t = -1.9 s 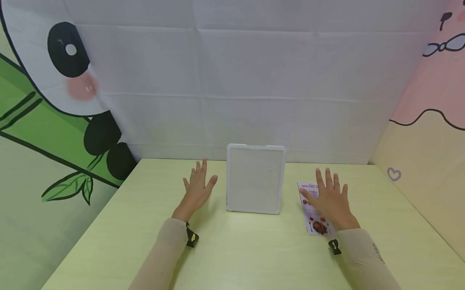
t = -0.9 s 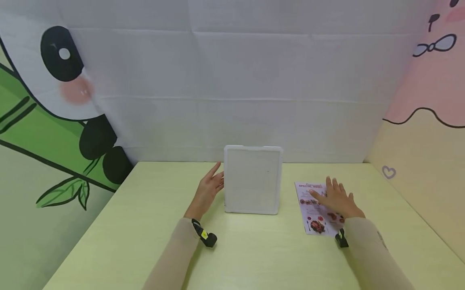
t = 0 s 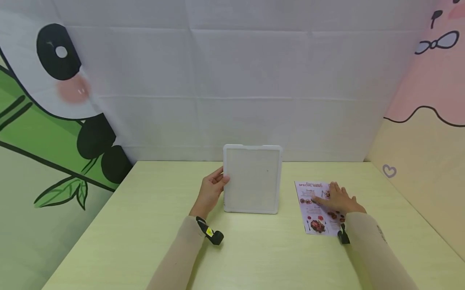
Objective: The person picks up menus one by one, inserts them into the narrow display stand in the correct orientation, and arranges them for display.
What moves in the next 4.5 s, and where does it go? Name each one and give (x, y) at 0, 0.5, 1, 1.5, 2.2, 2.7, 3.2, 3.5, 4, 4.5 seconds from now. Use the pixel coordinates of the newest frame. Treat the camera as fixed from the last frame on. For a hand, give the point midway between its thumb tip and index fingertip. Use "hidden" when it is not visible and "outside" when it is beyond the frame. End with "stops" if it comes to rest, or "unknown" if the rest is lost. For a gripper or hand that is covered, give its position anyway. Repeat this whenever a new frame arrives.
right hand: (316, 190) (316, 192) (316, 189) (324, 189) (325, 198) (323, 200) (324, 198) stops

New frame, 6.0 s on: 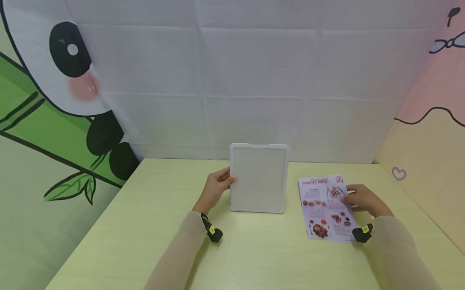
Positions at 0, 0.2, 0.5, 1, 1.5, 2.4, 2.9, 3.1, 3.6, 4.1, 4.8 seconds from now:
printed restaurant menu sheet: (327, 207) (327, 206) (326, 202) (322, 195) (321, 189) (319, 180) (315, 172) (311, 167) (304, 158) (296, 150) (286, 137)
right hand: (335, 195) (334, 194) (333, 191) (330, 186) (328, 179) (326, 170) (322, 162) (319, 157) (312, 147) (305, 141) (293, 130)

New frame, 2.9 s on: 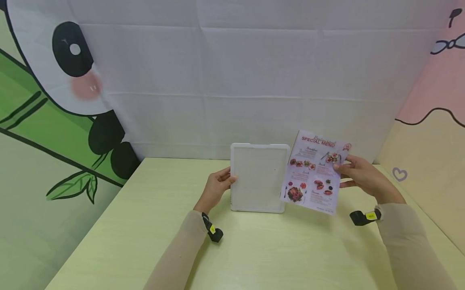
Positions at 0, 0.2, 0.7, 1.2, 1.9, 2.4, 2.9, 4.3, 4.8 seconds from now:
printed restaurant menu sheet: (315, 172) (312, 168) (304, 158) (296, 150) (286, 138) (283, 130) (283, 122) (279, 103) (280, 99)
right hand: (323, 163) (320, 158) (313, 148) (306, 141) (294, 131) (292, 126) (292, 119) (290, 104) (290, 102)

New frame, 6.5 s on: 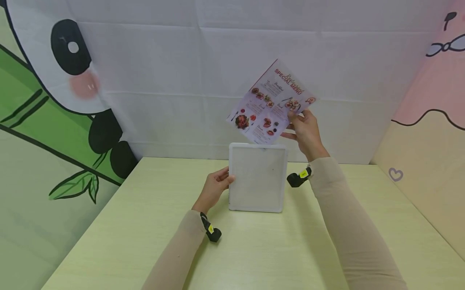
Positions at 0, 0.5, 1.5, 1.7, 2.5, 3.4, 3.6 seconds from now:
printed restaurant menu sheet: (271, 105) (269, 108) (269, 109) (269, 108) (269, 111) (269, 115) (268, 115)

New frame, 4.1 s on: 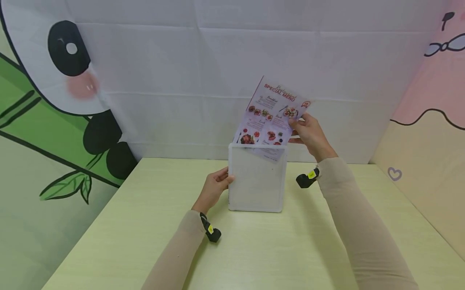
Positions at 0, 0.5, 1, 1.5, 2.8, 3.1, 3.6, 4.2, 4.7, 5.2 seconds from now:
printed restaurant menu sheet: (270, 120) (270, 121) (269, 122) (268, 122) (264, 128) (263, 128) (263, 128) (262, 131) stops

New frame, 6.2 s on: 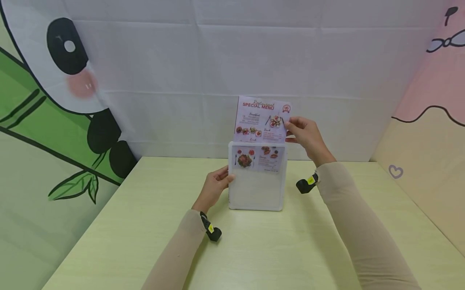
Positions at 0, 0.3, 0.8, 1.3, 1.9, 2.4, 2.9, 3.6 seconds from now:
printed restaurant menu sheet: (261, 135) (261, 137) (259, 139) (258, 141) (258, 143) (257, 147) stops

